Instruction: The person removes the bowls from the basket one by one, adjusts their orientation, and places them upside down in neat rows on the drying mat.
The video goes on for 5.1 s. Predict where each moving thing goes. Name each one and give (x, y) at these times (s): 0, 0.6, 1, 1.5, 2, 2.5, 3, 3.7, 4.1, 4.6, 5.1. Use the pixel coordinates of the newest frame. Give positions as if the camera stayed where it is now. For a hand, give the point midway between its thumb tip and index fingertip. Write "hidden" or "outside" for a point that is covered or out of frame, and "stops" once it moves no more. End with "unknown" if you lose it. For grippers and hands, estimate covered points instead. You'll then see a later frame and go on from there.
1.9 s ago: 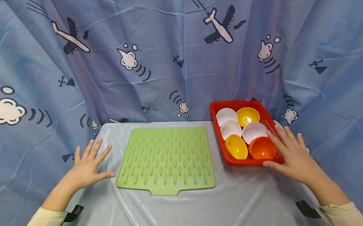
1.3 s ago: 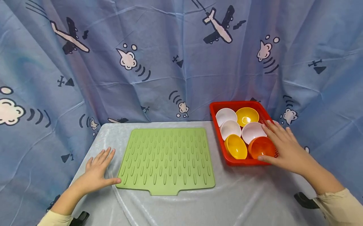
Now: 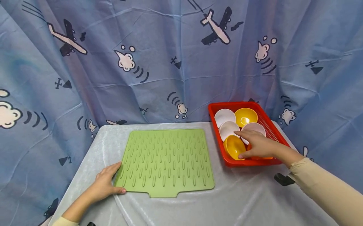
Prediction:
yellow bowl: (234, 148) (233, 146) (233, 144) (240, 135) (232, 144) (211, 155) (197, 161) (192, 164) (190, 165) (181, 158) (183, 164)
left hand: (131, 175) (131, 176) (130, 175) (131, 175) (131, 176) (142, 161) (175, 159) (187, 166) (187, 166) (182, 163) (182, 168)
right hand: (241, 144) (238, 146) (238, 143) (244, 134) (237, 144) (215, 153) (201, 161) (196, 163) (194, 164) (201, 153) (196, 162)

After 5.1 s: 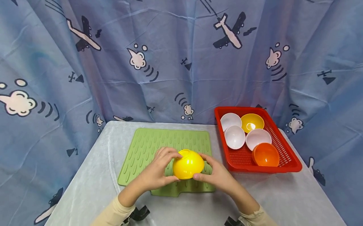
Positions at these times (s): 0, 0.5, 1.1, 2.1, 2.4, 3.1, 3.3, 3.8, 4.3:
yellow bowl: (188, 164) (188, 163) (176, 160) (148, 138) (145, 138) stops
left hand: (187, 168) (185, 160) (174, 158) (148, 137) (145, 137) (144, 139) (145, 137) (152, 132) (152, 133)
right hand: (201, 164) (202, 163) (189, 160) (160, 138) (157, 137) (155, 138) (155, 138) (155, 139) (163, 138)

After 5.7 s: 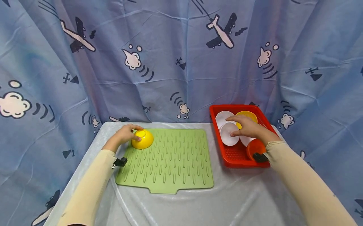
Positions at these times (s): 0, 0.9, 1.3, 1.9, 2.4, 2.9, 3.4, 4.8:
white bowl: (230, 134) (230, 134) (229, 130) (231, 121) (231, 119) (221, 128) (208, 140) (192, 156)
left hand: (149, 133) (148, 134) (148, 134) (148, 134) (148, 133) (148, 133) (148, 133) (171, 144)
right hand: (234, 128) (237, 135) (236, 131) (238, 122) (238, 119) (228, 129) (215, 140) (199, 157)

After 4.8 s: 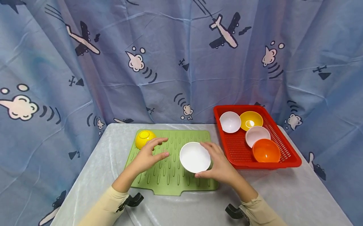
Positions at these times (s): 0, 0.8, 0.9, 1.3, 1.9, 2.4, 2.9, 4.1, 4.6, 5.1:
white bowl: (195, 158) (191, 158) (191, 158) (183, 155) (186, 160) (184, 158) (167, 158) (139, 163) stops
left hand: (175, 146) (188, 161) (187, 161) (184, 160) (186, 164) (181, 158) (164, 158) (139, 163) (145, 156) (147, 158)
right hand: (203, 159) (200, 160) (200, 160) (204, 153) (201, 158) (199, 157) (180, 157) (153, 163) (153, 163) (159, 153)

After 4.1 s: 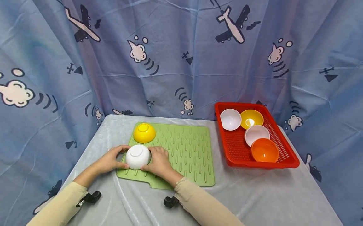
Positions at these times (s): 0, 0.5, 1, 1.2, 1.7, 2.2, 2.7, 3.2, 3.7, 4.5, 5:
white bowl: (230, 119) (230, 119) (230, 119) (230, 119) (230, 119) (230, 119) (230, 120) (229, 121) (233, 112) (219, 131) (194, 151)
left hand: (137, 156) (144, 150) (146, 152) (145, 152) (145, 152) (145, 152) (144, 152) (144, 152) (145, 152) (145, 152) (167, 148)
right hand: (151, 157) (151, 158) (159, 148) (183, 125) (231, 108) (236, 116) (237, 121) (237, 122) (240, 113) (225, 132) (201, 152)

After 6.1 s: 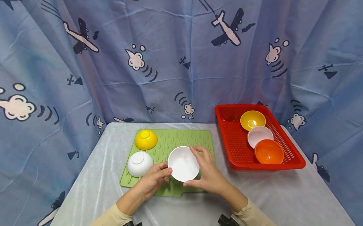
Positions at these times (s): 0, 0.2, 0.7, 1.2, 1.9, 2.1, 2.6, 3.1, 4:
white bowl: (184, 164) (180, 159) (180, 161) (182, 164) (181, 165) (180, 164) (177, 140) (174, 133) (174, 139)
left hand: (180, 167) (178, 164) (180, 166) (181, 169) (178, 165) (177, 163) (175, 139) (173, 133) (174, 138)
right hand: (192, 165) (195, 160) (197, 158) (195, 162) (194, 164) (194, 163) (189, 142) (185, 133) (185, 139)

